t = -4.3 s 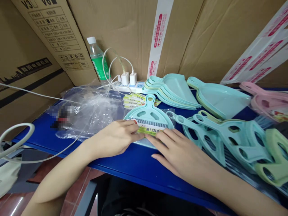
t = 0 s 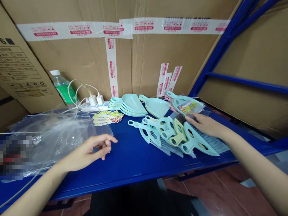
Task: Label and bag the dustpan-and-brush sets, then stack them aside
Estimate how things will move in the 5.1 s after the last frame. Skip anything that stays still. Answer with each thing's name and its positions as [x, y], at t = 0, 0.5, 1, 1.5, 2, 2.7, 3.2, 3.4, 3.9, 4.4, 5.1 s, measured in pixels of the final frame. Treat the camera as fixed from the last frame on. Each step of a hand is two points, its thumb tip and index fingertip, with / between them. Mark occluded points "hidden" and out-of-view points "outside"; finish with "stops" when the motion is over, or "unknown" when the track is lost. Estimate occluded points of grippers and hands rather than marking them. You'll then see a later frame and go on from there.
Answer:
light blue dustpan: [156, 106] [156, 106] [156, 106] [156, 106] [156, 106] [160, 107] [161, 107] [156, 100] [113, 123] [108, 148] [111, 157]
light blue hand brush: [202, 140] [201, 145] [211, 151] [219, 151] [217, 149] [217, 147] [217, 145] [217, 143] [202, 137] [127, 134] [102, 159]
left hand: [112, 149]/[118, 145] [114, 149]/[119, 147] [159, 136]/[161, 120] [149, 129]/[162, 126] [186, 156]/[190, 145] [151, 112]/[157, 112] [155, 111]/[153, 113] [153, 108]/[153, 110] [106, 145]/[119, 144] [115, 173]/[119, 171] [73, 146]/[75, 152]
right hand: [182, 116]/[183, 116] [180, 119]/[177, 118] [189, 121]/[184, 117] [190, 133]/[181, 128] [190, 130]/[185, 123] [199, 155]/[183, 136] [193, 148]/[185, 143] [192, 146]/[184, 142] [179, 138]/[172, 137] [109, 147]/[112, 146] [81, 161]/[87, 154]

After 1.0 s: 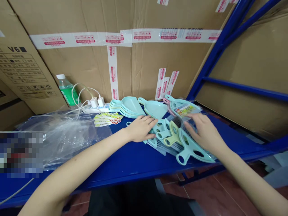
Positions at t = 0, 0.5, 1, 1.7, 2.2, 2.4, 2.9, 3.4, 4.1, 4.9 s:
light blue dustpan: [155, 108] [155, 108] [155, 108] [158, 109] [159, 109] [154, 102] [113, 123] [107, 147] [110, 155] [110, 153]
light blue hand brush: [197, 147] [204, 147] [202, 145] [203, 144] [203, 142] [203, 141] [187, 134] [124, 131] [102, 155] [102, 152]
left hand: [156, 137]/[158, 122] [146, 130]/[159, 127] [180, 155]/[185, 145] [149, 114]/[155, 114] [153, 113]/[151, 115] [150, 110]/[151, 112] [106, 142]/[118, 142] [113, 169]/[117, 168] [75, 143]/[77, 149] [83, 151]/[89, 153]
right hand: [183, 122]/[180, 119] [185, 133]/[177, 129] [184, 131]/[181, 124] [192, 154]/[179, 137] [186, 147]/[180, 143] [185, 146]/[179, 142] [173, 138]/[167, 137] [108, 144]/[111, 144] [82, 158]/[87, 152] [102, 163]/[96, 148]

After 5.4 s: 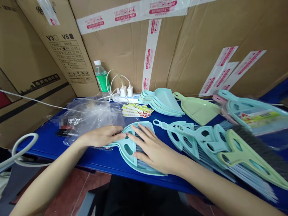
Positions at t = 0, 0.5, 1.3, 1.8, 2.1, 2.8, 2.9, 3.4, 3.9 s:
right hand: [131, 156]/[125, 135] [142, 145]/[138, 127] [137, 144]/[138, 146] [138, 142]/[140, 148] [141, 141]/[141, 147] [140, 142]/[140, 147] [140, 143]/[139, 147] [143, 137]/[143, 143] [142, 141]/[141, 147]

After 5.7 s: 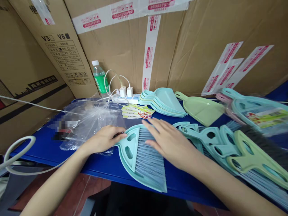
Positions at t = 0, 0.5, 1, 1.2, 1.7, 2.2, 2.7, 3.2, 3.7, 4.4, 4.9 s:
light blue dustpan: [142, 157] [141, 160] [141, 160] [144, 160] [148, 156] [148, 155] stops
light blue hand brush: [139, 154] [138, 156] [138, 155] [142, 156] [146, 154] [145, 152] [145, 149] stops
yellow-green label card: hidden hidden hidden hidden hidden hidden hidden [149, 112] [159, 148] [160, 154] [160, 154]
left hand: [128, 135]/[125, 141] [130, 136]/[125, 141] [129, 134]/[126, 139] [131, 135]/[127, 140] [128, 130]/[132, 132] [128, 125]/[129, 128] [152, 115]/[151, 115] [142, 113]/[146, 116] [164, 164]/[160, 167] [170, 198]/[159, 177] [161, 193]/[157, 176]
right hand: [144, 139]/[140, 122] [165, 125]/[157, 125] [166, 124]/[155, 119] [149, 135]/[145, 129] [139, 155]/[137, 131] [139, 155]/[137, 131] [141, 155]/[139, 131] [163, 129]/[156, 130] [159, 131]/[156, 132] [152, 142]/[153, 129] [152, 141]/[152, 128]

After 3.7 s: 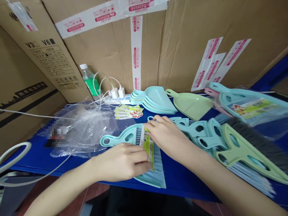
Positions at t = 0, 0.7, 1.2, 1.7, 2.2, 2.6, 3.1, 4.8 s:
light blue dustpan: [141, 154] [141, 154] [141, 154] [141, 154] [138, 155] [137, 156] [131, 152] hidden
light blue hand brush: [137, 148] [137, 148] [137, 148] [137, 148] [135, 152] [135, 152] [129, 148] hidden
yellow-green label card: [148, 148] [150, 154] [150, 154] [149, 152] [146, 155] [145, 154] [139, 148] hidden
clear plastic bag: hidden hidden hidden hidden hidden hidden [77, 132] [104, 150]
left hand: [150, 164]/[149, 167] [157, 197]/[149, 176] [151, 192]/[147, 175] [150, 190]/[145, 174] [106, 134]/[112, 132] [119, 148]/[126, 132] [108, 145]/[115, 126] [99, 167]/[111, 163]
right hand: [148, 131]/[147, 132] [143, 142]/[144, 129] [143, 141]/[144, 128] [147, 137]/[143, 127] [137, 174]/[131, 135] [132, 174]/[131, 138] [143, 136]/[149, 108] unknown

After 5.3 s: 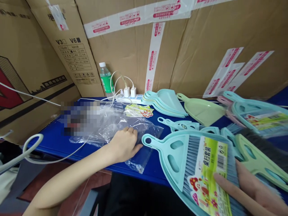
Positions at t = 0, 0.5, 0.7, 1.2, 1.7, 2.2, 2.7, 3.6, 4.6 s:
light blue dustpan: [196, 171] [183, 173] [169, 168] [157, 159] [154, 154] [150, 149] [147, 148] [133, 141] [131, 141]
light blue hand brush: [189, 165] [176, 166] [163, 162] [152, 154] [150, 150] [146, 145] [145, 145] [130, 139] [129, 138]
yellow-green label card: [212, 175] [195, 176] [179, 170] [165, 159] [160, 153] [159, 149] [156, 148] [140, 141] [138, 142]
clear plastic bag: [133, 141] [130, 141] [126, 140] [127, 143] [129, 142] [126, 143] [127, 143] [135, 145] [135, 146]
left hand: [140, 144]/[134, 141] [134, 138]/[132, 145] [139, 140]/[136, 148] [145, 139]/[142, 146] [149, 139]/[144, 146] [122, 130]/[124, 130] [123, 139]/[123, 130] [113, 131]/[114, 125] [114, 122]/[121, 120]
right hand: [209, 173]/[207, 144] [195, 164]/[191, 146] [179, 159]/[176, 144] [167, 150]/[162, 137] [162, 145]/[156, 133] [160, 141]/[154, 133] [158, 136]/[153, 129] [169, 146]/[163, 131] [159, 134]/[150, 138]

